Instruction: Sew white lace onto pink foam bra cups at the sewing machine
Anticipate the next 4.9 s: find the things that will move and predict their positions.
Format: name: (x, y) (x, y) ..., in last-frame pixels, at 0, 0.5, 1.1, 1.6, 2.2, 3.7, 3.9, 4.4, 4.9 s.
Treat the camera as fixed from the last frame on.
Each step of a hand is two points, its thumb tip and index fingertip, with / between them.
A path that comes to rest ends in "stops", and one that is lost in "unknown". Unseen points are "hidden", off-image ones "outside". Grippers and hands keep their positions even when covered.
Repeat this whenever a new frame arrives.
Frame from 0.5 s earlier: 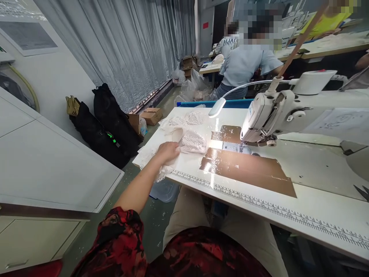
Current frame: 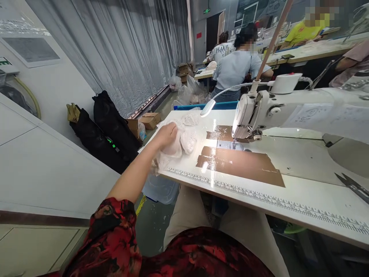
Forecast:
red and yellow handled scissors: hidden hidden (222, 221) (213, 218) (215, 216) (235, 239) (236, 239) (244, 235) (274, 269)
pink bra cup pair with white lace: (176, 144) (188, 157) (202, 184) (202, 190) (203, 190) (193, 235) (193, 235) (200, 238) (287, 220)
left hand: (178, 130)/(178, 135) (194, 137)/(194, 145) (196, 198)/(198, 200) (195, 201)/(197, 205) (196, 200)/(195, 207) (210, 223)/(217, 228) (210, 222)/(217, 227) (214, 228)/(221, 220) (299, 229)/(344, 243)

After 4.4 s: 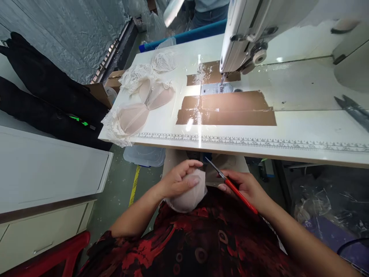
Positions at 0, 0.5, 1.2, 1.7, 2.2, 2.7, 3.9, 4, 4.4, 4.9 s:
red and yellow handled scissors: (229, 183) (252, 202) (239, 184) (228, 178) (229, 182) (228, 181) (216, 185) (210, 182) (202, 180) (198, 180)
pink bra cup pair with white lace: (187, 192) (282, 161) (285, 113) (280, 113) stops
pink bra cup pair with white lace: (143, 109) (143, 109) (143, 109) (140, 107) (141, 107) (134, 94) (184, 154) (183, 155) (180, 157) (181, 161)
right hand: (218, 187)/(214, 181) (228, 187)/(222, 185) (227, 184)/(225, 183) (221, 180)/(216, 180) (221, 183)/(218, 181) (220, 183)/(218, 182) (206, 191)/(199, 176) (201, 189)/(194, 174) (194, 187)/(186, 172) (190, 187)/(183, 172)

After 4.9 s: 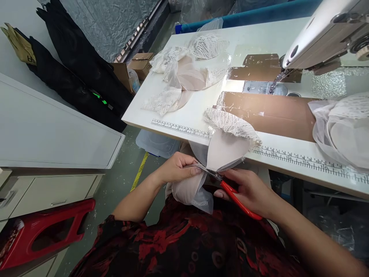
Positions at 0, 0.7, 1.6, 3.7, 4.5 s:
red and yellow handled scissors: (226, 187) (239, 196) (256, 203) hidden (275, 197)
pink bra cup pair with white lace: (211, 162) (222, 151) (205, 189) (346, 207) (354, 124)
left hand: (205, 171)/(202, 175) (203, 170)/(207, 167) (215, 179)/(229, 179) unknown
right hand: (216, 191)/(208, 173) (225, 197)/(221, 186) (242, 206)/(234, 187) unknown

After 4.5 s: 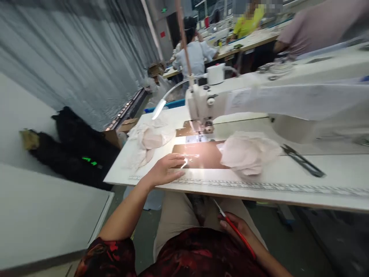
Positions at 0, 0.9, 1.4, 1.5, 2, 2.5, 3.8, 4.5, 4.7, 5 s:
red and yellow handled scissors: (231, 223) hidden hidden hidden (220, 219) (222, 222) (188, 226) (186, 225) (188, 223) (194, 222)
pink bra cup pair with white lace: (155, 138) (150, 140) (151, 143) (151, 144) (150, 142) (135, 152) (171, 198) (171, 199) (172, 198) (172, 197)
left hand: (182, 173)/(186, 163) (142, 145)/(143, 139) (144, 141)/(143, 139) (143, 138)/(141, 137) (146, 135)/(147, 135) (136, 136)/(137, 139) (164, 213)/(167, 213) (166, 214)/(170, 214) (166, 212)/(170, 213) (165, 216)/(169, 217)

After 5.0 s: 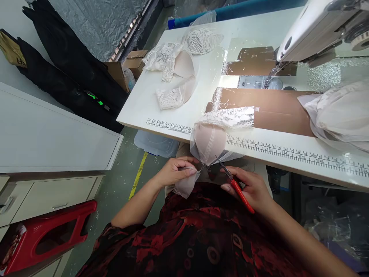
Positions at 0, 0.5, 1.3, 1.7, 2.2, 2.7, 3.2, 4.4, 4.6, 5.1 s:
red and yellow handled scissors: (235, 185) (257, 199) (251, 177) (235, 184) (245, 201) (237, 196) (238, 197) (255, 191) (256, 188) (261, 188)
pink bra cup pair with white lace: (203, 152) (210, 155) (189, 182) (209, 183) (201, 185) (202, 189) (202, 189) hidden outside (364, 109)
left hand: (197, 171)/(199, 173) (202, 155)/(206, 155) (190, 177)/(198, 180) (217, 176)/(223, 178) (210, 177)/(217, 177) (213, 182)/(219, 184) (212, 183)/(218, 185) unknown
right hand: (222, 184)/(220, 172) (237, 195)/(235, 181) (232, 176)/(233, 162) (222, 184)/(220, 167) (235, 206)/(224, 188) (226, 203)/(219, 181) (227, 199)/(225, 195) (246, 192)/(247, 191) (245, 191)/(246, 189) (250, 191)/(250, 189)

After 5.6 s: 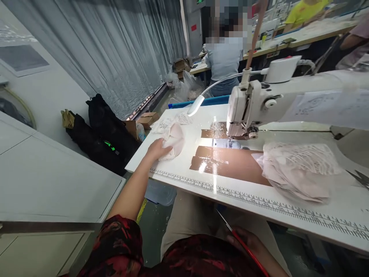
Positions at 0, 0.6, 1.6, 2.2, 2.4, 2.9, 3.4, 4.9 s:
red and yellow handled scissors: (238, 239) (236, 239) (213, 227) (213, 228) (214, 228) (236, 245) (237, 252) (241, 247)
pink bra cup pair with white lace: (171, 143) (174, 147) (193, 195) (192, 195) (193, 195) (201, 185) (183, 230) (198, 246)
left hand: (172, 147)/(166, 139) (187, 144)/(185, 144) (188, 206)/(192, 212) (188, 206)/(189, 216) (188, 206)/(193, 213) (195, 198)/(200, 199) (192, 220)/(200, 224) (213, 237)/(217, 247)
right hand: (228, 240)/(231, 242) (224, 240)/(224, 239) (203, 232)/(197, 215) (204, 231)/(201, 223) (204, 229)/(204, 226) (225, 247)/(218, 235) (226, 256)/(219, 240) (229, 249)/(226, 247)

